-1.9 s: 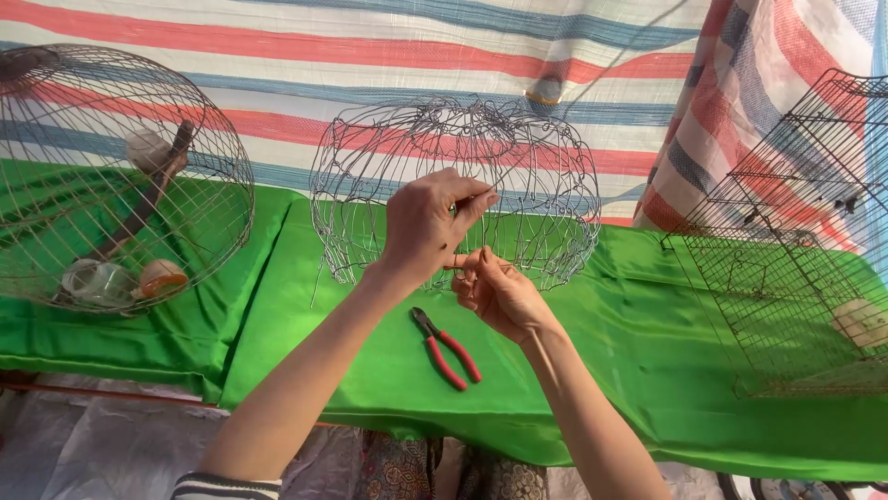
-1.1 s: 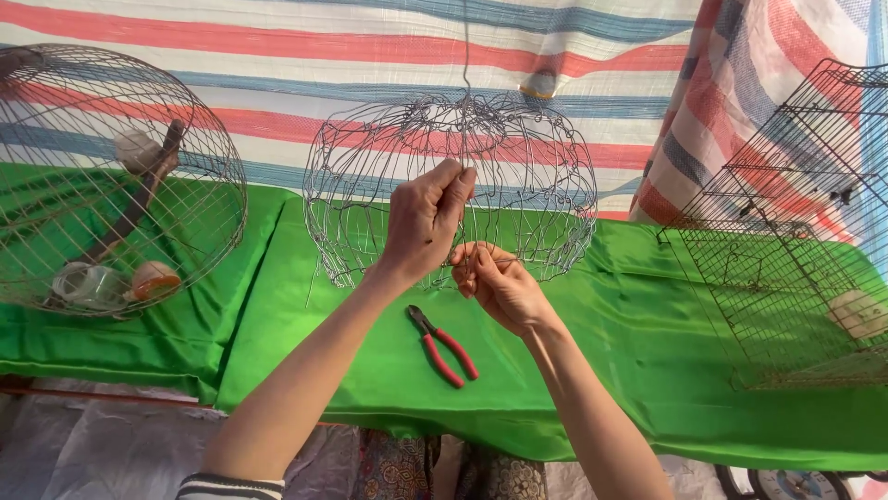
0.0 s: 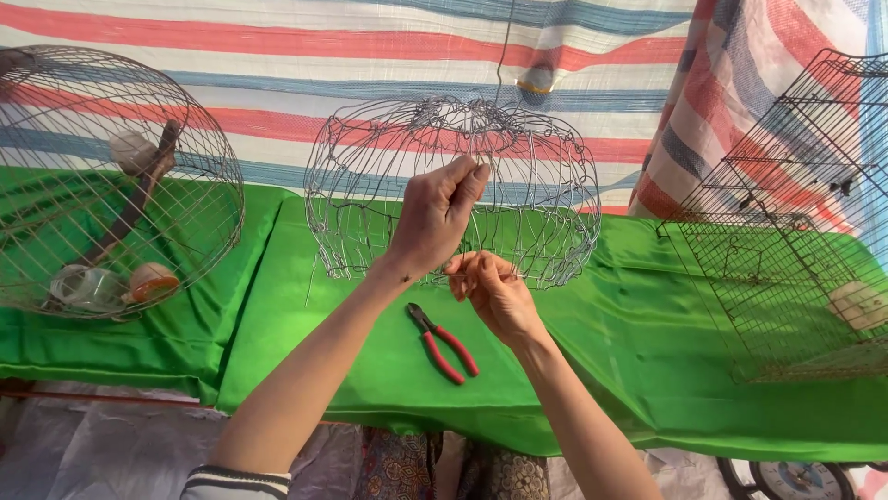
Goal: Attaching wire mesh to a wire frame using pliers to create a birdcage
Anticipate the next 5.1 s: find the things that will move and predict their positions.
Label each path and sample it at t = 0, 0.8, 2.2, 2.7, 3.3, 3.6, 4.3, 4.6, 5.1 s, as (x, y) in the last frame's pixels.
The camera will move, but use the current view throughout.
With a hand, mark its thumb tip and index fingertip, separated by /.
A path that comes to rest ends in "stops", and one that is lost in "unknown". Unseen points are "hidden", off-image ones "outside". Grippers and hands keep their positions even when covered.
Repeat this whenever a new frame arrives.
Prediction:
long thin wire strand: (488, 149) (465, 135) (478, 136) (491, 143) (489, 140) (483, 137) (465, 142) (456, 143) (457, 159)
left hand: (479, 170)/(475, 203) (468, 148)/(469, 188) (483, 153)/(478, 196) (491, 163)/(484, 201) (486, 163)/(481, 200) (485, 156)/(483, 195) (476, 168)/(474, 194) (470, 165)/(463, 198) (467, 189)/(461, 218)
right hand: (489, 255)/(475, 284) (479, 253)/(474, 286) (465, 267)/(452, 241) (483, 258)/(451, 248) (471, 257)/(452, 252) (465, 263)/(455, 264) (462, 257)/(473, 200) (448, 258)/(477, 195) (455, 254)/(485, 185)

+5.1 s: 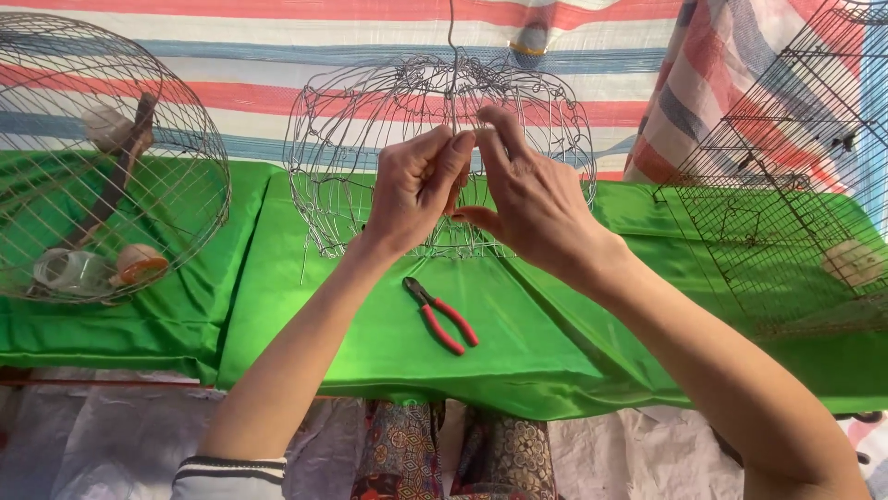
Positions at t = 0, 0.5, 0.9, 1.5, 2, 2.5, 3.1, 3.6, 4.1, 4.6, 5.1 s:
long thin wire strand: (454, 115) (469, 126) (452, 115) (467, 122) (460, 123) (470, 114) (449, 106) (432, 114) (419, 103) (424, 79) (441, 73)
left hand: (465, 147)/(460, 179) (475, 154)/(466, 180) (462, 139)/(461, 166) (469, 148)/(468, 171) (468, 148)/(467, 177) (480, 139)/(477, 171) (461, 127)/(475, 161) (449, 136)/(466, 172) (438, 121)/(458, 170) (437, 101)/(451, 156) (449, 93)/(468, 156)
right hand: (454, 219)/(483, 144) (455, 227)/(504, 189) (448, 224)/(472, 159) (442, 219)/(470, 185) (449, 224)/(476, 183) (458, 226)/(487, 192) (459, 235)/(471, 190) (459, 235)/(482, 194) (455, 227)/(468, 181) (466, 295)/(462, 288) (461, 235)/(441, 233)

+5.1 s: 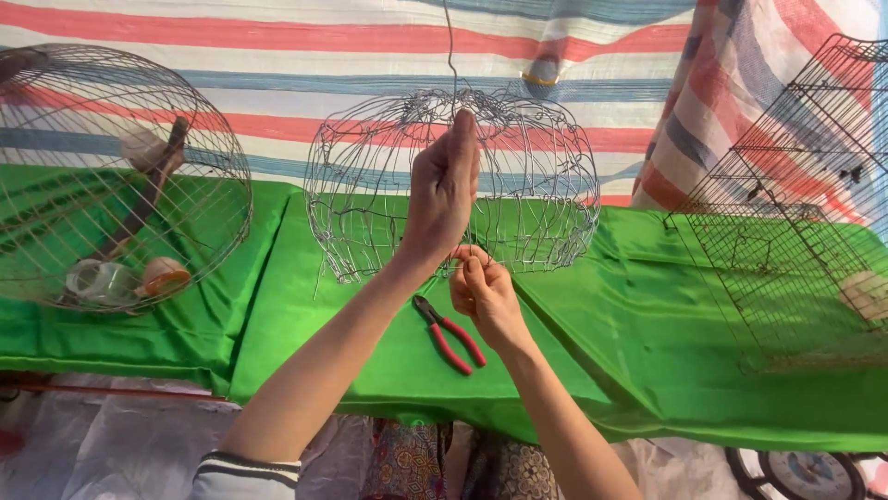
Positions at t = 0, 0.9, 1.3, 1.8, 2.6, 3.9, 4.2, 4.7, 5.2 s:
long thin wire strand: (454, 106) (460, 94) (457, 85) (458, 78) (464, 90) (491, 89) (490, 97) (477, 92) (470, 82)
left hand: (460, 124)/(477, 182) (470, 113)/(485, 170) (468, 99)/(480, 157) (466, 82)/(473, 138) (477, 99)/(472, 161) (495, 114)/(491, 172) (493, 117)/(489, 171) (479, 106)/(486, 164) (473, 98)/(483, 158)
right hand: (469, 256)/(450, 253) (458, 260)/(446, 268) (454, 258)/(442, 268) (452, 256)/(436, 272) (456, 271)/(453, 288) (498, 259)/(470, 251) (483, 251)/(458, 257) (482, 252)/(474, 284) (483, 250)/(476, 282)

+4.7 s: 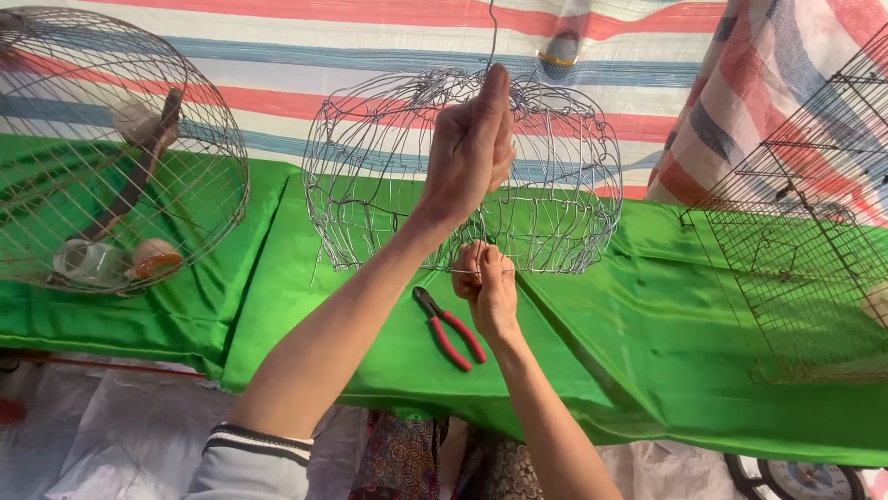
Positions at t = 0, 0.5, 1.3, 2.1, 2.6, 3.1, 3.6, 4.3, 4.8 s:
silver wire birdcage frame: (462, 174) (463, 171) (470, 169) (466, 168) (462, 181) (451, 185) (440, 190) (447, 182) (452, 171)
long thin wire strand: (488, 72) (481, 59) (476, 36) (533, 65) (494, 116) (340, 327) (379, 456) (381, 463) (394, 357)
left hand: (490, 89)/(495, 156) (484, 80)/(492, 148) (485, 56)/(493, 129) (531, 87)/(534, 151) (484, 136)/(528, 192) (349, 339)/(408, 367) (403, 438)/(450, 430) (390, 442)/(434, 434) (373, 342)/(396, 365)
right hand: (487, 250)/(477, 282) (488, 247)/(479, 279) (463, 265)/(475, 290) (480, 255)/(466, 263) (473, 255)/(460, 265) (466, 250)/(442, 254) (454, 252)/(440, 279) (462, 231)/(433, 245) (481, 210)/(443, 226)

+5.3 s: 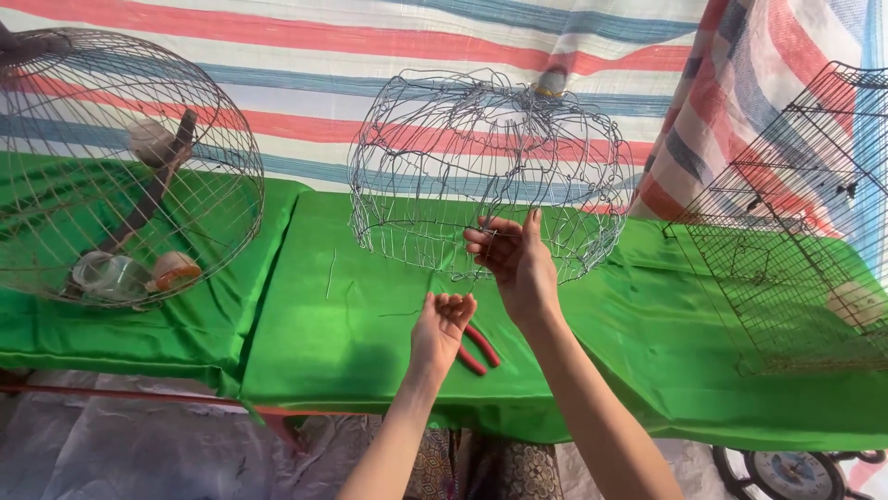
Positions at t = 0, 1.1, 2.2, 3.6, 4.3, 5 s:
silver wire birdcage frame: (488, 175) (537, 154) (564, 171) (512, 226) (500, 219) (503, 222)
long thin wire strand: (433, 311) (450, 271) (443, 199) (385, 176) (371, 153) (370, 162)
left hand: (427, 295)/(443, 302) (442, 250)/(457, 251) (436, 191)/(430, 184) (407, 162)/(402, 151) (413, 137)/(403, 133) (396, 159)/(392, 154)
right hand: (542, 211)/(484, 218) (584, 172)/(561, 168) (615, 141)/(597, 123) (617, 181)/(623, 158) (589, 170)/(586, 134) (596, 176)/(589, 138)

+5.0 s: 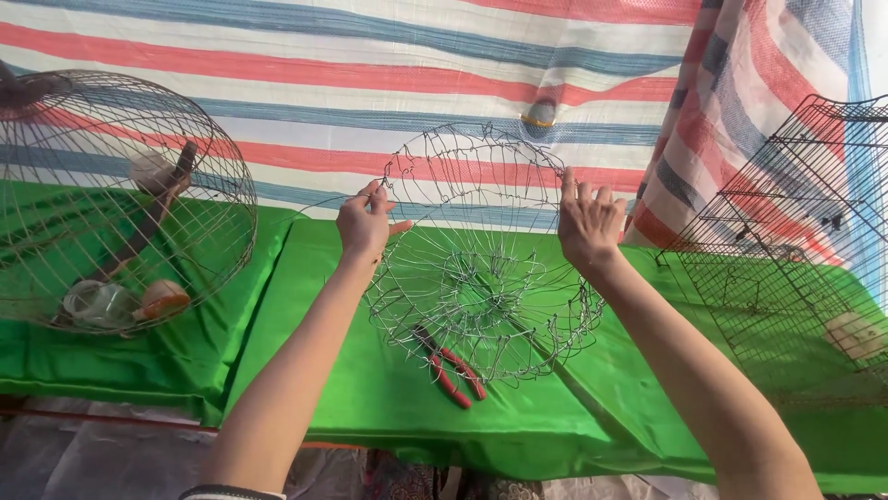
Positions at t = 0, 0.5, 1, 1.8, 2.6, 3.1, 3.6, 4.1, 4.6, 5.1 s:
silver wire birdcage frame: (484, 254) (481, 254) (491, 254) (492, 256) (494, 258) (502, 285) (506, 285) (511, 283) stops
long thin wire strand: (352, 196) (345, 202) (349, 199) (355, 206) (351, 205) (364, 241) (379, 223) (379, 218) (383, 228) (396, 234)
left hand: (377, 193)/(375, 188) (375, 192)/(373, 193) (388, 182)/(388, 187) (382, 191)/(383, 190) (381, 197)/(378, 194) (383, 240)/(383, 232) (394, 230)/(394, 218) (406, 223)/(401, 207) (404, 231)/(393, 206) (406, 233)/(399, 205)
right hand: (578, 209)/(570, 171) (552, 204)/(591, 187) (591, 208)/(597, 215) (593, 207)/(600, 215) (590, 229)/(602, 210) (620, 280)/(626, 240) (597, 275)/(629, 251) (442, 264)/(439, 236) (411, 239)/(413, 246) (411, 240)/(417, 254)

